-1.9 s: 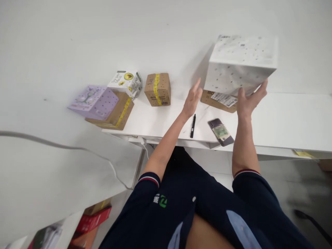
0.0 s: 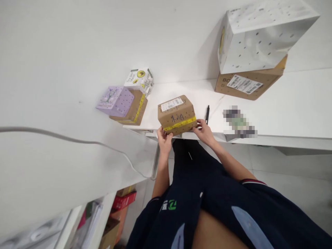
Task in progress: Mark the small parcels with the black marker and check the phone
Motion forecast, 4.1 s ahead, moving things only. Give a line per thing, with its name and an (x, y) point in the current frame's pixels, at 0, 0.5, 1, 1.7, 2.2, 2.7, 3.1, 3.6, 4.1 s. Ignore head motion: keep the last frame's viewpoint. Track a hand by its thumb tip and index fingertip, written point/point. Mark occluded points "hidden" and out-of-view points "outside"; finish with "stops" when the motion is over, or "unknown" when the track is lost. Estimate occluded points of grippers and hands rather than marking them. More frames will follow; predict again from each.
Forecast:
left hand: (172, 132)/(164, 125) (174, 134)/(165, 128) (171, 133)/(164, 126) (167, 132)/(163, 124) (172, 137)/(168, 132) (165, 131)/(162, 121) (170, 128)/(166, 122) (169, 132)/(164, 125) (173, 132)/(164, 123)
right hand: (193, 127)/(194, 123) (191, 131)/(192, 125) (191, 131)/(193, 121) (194, 122)/(194, 118) (197, 131)/(195, 125) (194, 122)/(192, 114) (190, 123)/(190, 118) (191, 124)/(191, 117) (192, 119)/(193, 108)

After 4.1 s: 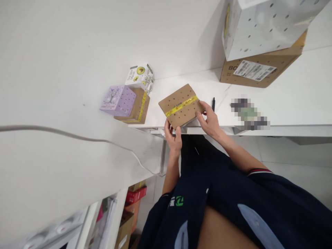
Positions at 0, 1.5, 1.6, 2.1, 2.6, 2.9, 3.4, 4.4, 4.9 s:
small dotted cardboard box with yellow tape: (181, 107) (182, 109) (182, 109) (177, 102) (177, 100) stops
black marker: (213, 105) (212, 111) (212, 111) (212, 107) (203, 96) (197, 102) (191, 102) (190, 95) (184, 95)
left hand: (178, 128)/(168, 119) (190, 127)/(185, 122) (189, 126)/(186, 122) (183, 117)/(181, 113) (183, 116)/(180, 113) stops
right hand: (197, 113)/(198, 102) (211, 104)/(212, 102) (211, 109)/(214, 104) (213, 106)/(210, 104) (204, 96)/(203, 99) (192, 106)/(193, 105) (188, 106)/(191, 106) (192, 96)/(191, 96) (181, 99)/(182, 101)

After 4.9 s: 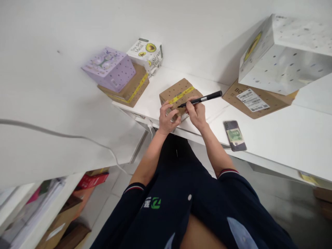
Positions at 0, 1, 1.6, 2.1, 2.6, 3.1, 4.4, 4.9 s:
black marker: (200, 100) (202, 98) (213, 109) (208, 116) stops
smartphone with banknote in case: (235, 136) (235, 136) (235, 136) (235, 136) (233, 133) (212, 138) (185, 132) (185, 131)
right hand: (186, 100)/(185, 103) (188, 101)/(186, 103) (203, 111)/(203, 115) (214, 120)/(220, 117) (227, 138)/(238, 132) (215, 143)/(212, 131) (195, 124)/(173, 129) (195, 123)/(175, 127)

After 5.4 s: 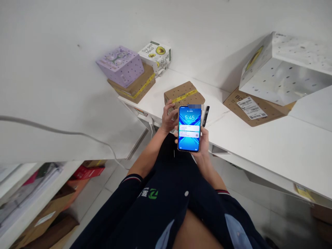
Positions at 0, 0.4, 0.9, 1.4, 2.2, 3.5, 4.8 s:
small dotted cardboard box with yellow tape: hidden (184, 101) (192, 91) (214, 84) (221, 88) stops
smartphone with banknote in case: (189, 128) (220, 134) (221, 134) (223, 137) stops
small purple box: (121, 66) (121, 66) (121, 66) (121, 66) (117, 66) (182, 115) (183, 110)
right hand: (200, 125)/(183, 124) (216, 137)/(223, 130) (216, 135)/(222, 131) (200, 131)/(197, 133) (200, 132)/(198, 135) stops

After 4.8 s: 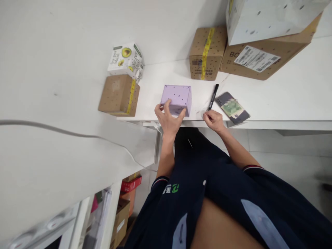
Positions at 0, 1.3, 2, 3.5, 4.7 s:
black marker: (213, 98) (213, 98) (197, 94) (200, 103) (185, 102)
small purple box: (176, 100) (182, 108) (183, 108) (175, 105) (176, 103)
right hand: (205, 114)/(204, 119) (195, 112)/(193, 105) (195, 98)/(198, 99) (187, 103)/(188, 102) (172, 108)/(177, 110)

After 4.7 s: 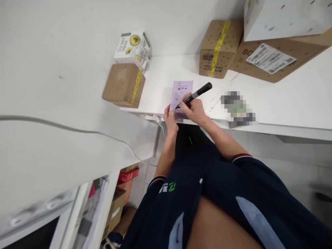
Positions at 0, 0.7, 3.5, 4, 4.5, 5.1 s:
black marker: (195, 95) (207, 100) (211, 102) stops
smartphone with banknote in case: (238, 109) (238, 109) (187, 130) (189, 128) (207, 118) (255, 105)
right hand: (178, 101)/(182, 105) (206, 106)/(210, 107) (193, 121)/(182, 127) (194, 119)/(182, 123) (213, 114)/(202, 112) (245, 108)/(257, 103)

